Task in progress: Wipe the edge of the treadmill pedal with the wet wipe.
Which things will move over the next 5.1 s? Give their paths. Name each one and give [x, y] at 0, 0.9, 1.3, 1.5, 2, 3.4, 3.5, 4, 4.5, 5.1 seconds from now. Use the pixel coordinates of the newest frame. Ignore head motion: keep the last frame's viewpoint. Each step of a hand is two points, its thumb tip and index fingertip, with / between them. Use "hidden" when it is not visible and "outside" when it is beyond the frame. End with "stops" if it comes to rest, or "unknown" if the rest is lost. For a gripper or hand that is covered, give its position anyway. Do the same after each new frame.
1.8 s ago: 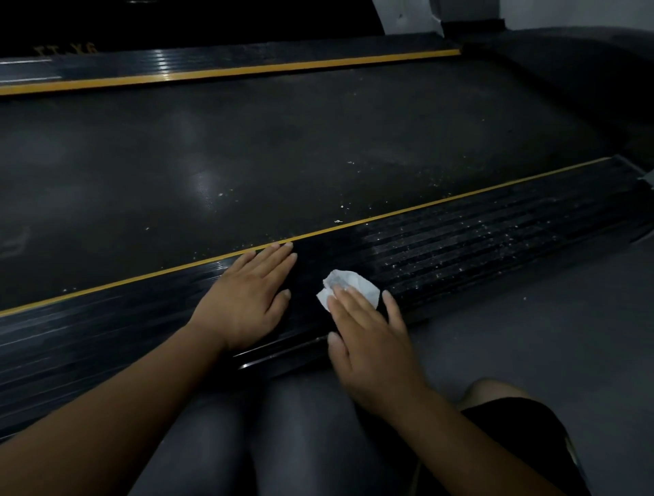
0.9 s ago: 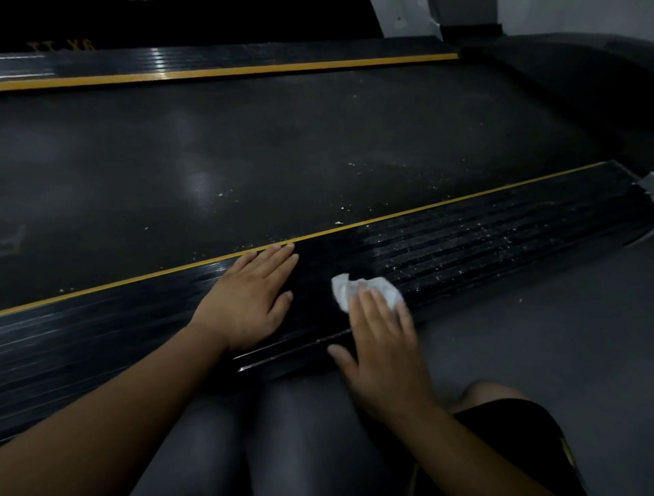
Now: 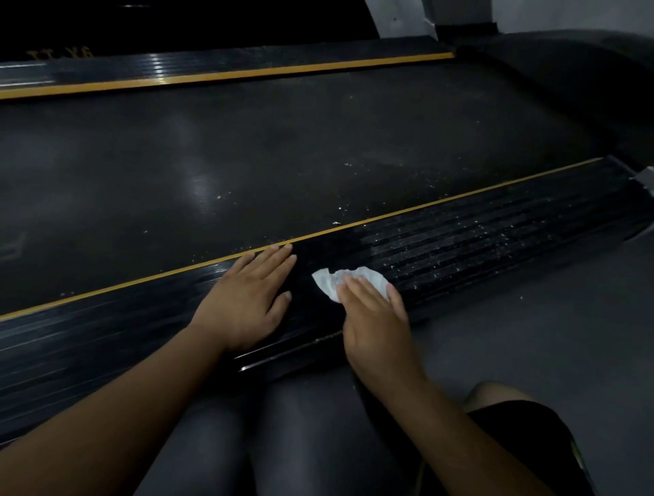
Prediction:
white wet wipe: [350, 284] [363, 269] [350, 296] [366, 286] [349, 308] [339, 267] [333, 252] [312, 272] [313, 265] [335, 249]
left hand: [289, 290]/[294, 250] [290, 290]/[294, 252] [290, 289]/[294, 252] [291, 289]/[295, 252] [290, 289]/[295, 250] [294, 288]/[298, 249] [293, 288]/[298, 250] [290, 286]/[297, 250] [291, 285]/[298, 252] [305, 273]/[308, 238]
right hand: [353, 313]/[337, 286] [358, 277]/[357, 270] [348, 321]/[342, 298] [344, 312]/[363, 281] [330, 335]/[349, 297] [325, 282]/[340, 249] [313, 261]/[331, 233] [303, 288]/[309, 252] [297, 286]/[308, 254] [327, 261]/[336, 235]

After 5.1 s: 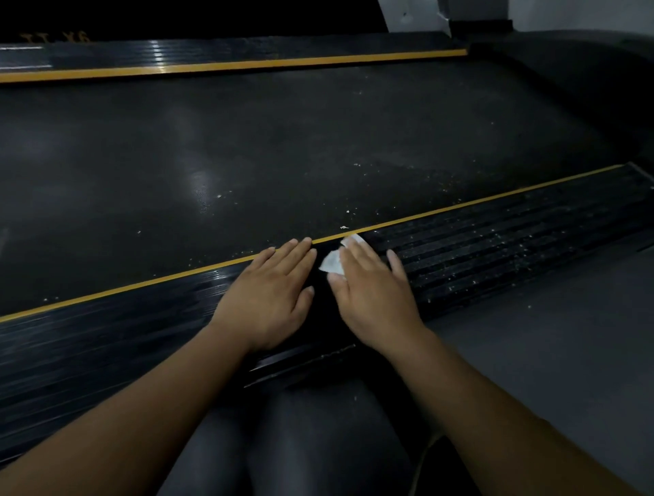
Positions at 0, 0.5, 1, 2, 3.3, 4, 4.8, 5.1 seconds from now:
white wet wipe: [343, 257] [366, 237] [347, 250] [359, 256] [374, 251] [391, 270] [372, 310] [383, 301]
left hand: [311, 285]/[314, 244] [313, 284]/[315, 242] [313, 284]/[316, 244] [318, 290]/[324, 251] [316, 289]/[324, 248] [319, 291]/[324, 252] [338, 308]/[340, 257] [342, 305]/[345, 255]
right hand: [335, 270]/[344, 242] [355, 246]/[370, 226] [334, 262]/[355, 232] [342, 266]/[364, 235] [392, 274]/[370, 256] [364, 304]/[381, 267] [347, 355]/[363, 310] [356, 341]/[370, 299]

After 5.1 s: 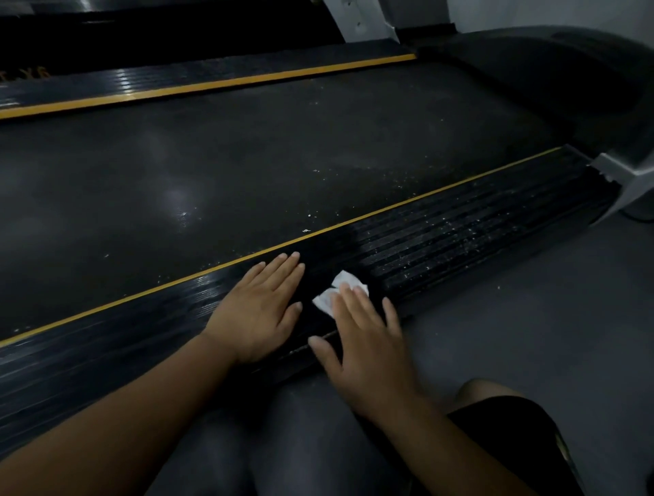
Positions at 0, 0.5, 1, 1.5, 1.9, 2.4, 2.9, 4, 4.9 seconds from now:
white wet wipe: [340, 294] [335, 311] [355, 273] [325, 289] [330, 288] [337, 256] [336, 241] [328, 238] [346, 262]
left hand: [301, 301]/[304, 256] [301, 300]/[305, 257] [301, 300]/[306, 256] [302, 294]/[306, 255] [300, 288]/[307, 253] stops
right hand: [316, 333]/[331, 294] [349, 341]/[339, 309] [357, 294]/[355, 266] [322, 320]/[323, 285] [335, 317]/[331, 287] [354, 271]/[339, 255] [320, 264]/[332, 237] [324, 261]/[323, 235] [365, 279]/[353, 275]

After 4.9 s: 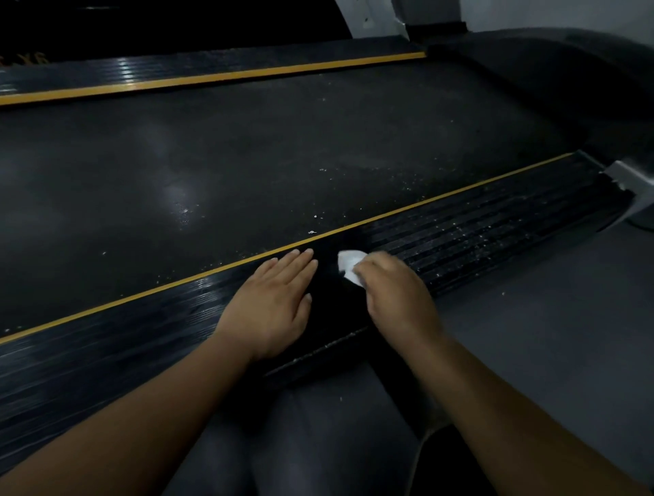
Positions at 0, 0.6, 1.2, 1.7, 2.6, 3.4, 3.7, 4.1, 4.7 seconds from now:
white wet wipe: [354, 267] [374, 263] [391, 267] [366, 296] [365, 280] [378, 274] [366, 270] [393, 255] [380, 254]
left hand: [310, 293]/[317, 253] [320, 298]/[326, 259] [324, 301]/[328, 258] [324, 300]/[328, 257] [329, 296]/[333, 255] [332, 292]/[336, 252] stops
right hand: [373, 285]/[360, 280] [345, 298]/[372, 265] [364, 295]/[386, 262] [348, 343]/[365, 300] [342, 311]/[360, 275] [364, 300]/[374, 268] [352, 298]/[362, 263] [375, 278]/[386, 248] [364, 274]/[373, 245]

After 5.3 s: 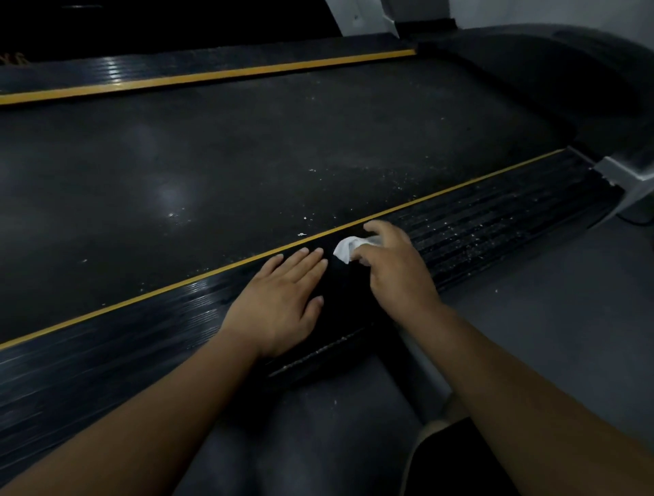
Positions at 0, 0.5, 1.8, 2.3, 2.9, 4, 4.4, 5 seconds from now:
white wet wipe: [356, 248] [367, 240] [367, 229] [383, 222] [386, 225] [401, 270] [381, 270] [400, 263]
left hand: [323, 294]/[328, 252] [323, 294]/[328, 252] [327, 285]/[331, 249] [328, 284]/[330, 244] [328, 284]/[326, 245] [332, 291]/[339, 257] [333, 289]/[341, 251] [334, 287]/[341, 250]
right hand: [373, 265]/[353, 256] [356, 258]/[356, 238] [330, 252]/[345, 224] [362, 239]/[362, 219] [369, 245]/[363, 220] [368, 297]/[381, 269] [392, 282]/[376, 255] [410, 269]/[394, 259]

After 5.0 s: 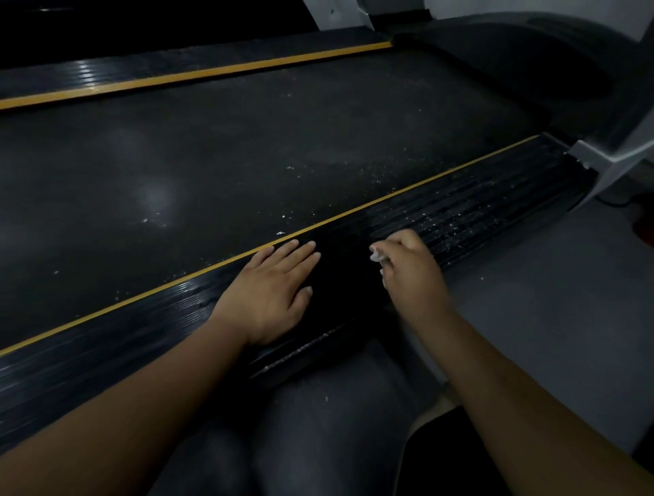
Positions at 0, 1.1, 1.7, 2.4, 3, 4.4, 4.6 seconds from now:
white wet wipe: [379, 257] [402, 260] [389, 254] [388, 237] [374, 241] [371, 239] [353, 263]
right hand: [389, 262]/[372, 252] [372, 289]/[385, 259] [360, 288]/[372, 253] [355, 263]/[370, 232] [346, 273]/[357, 237] [355, 271]/[354, 238] [335, 308]/[334, 267]

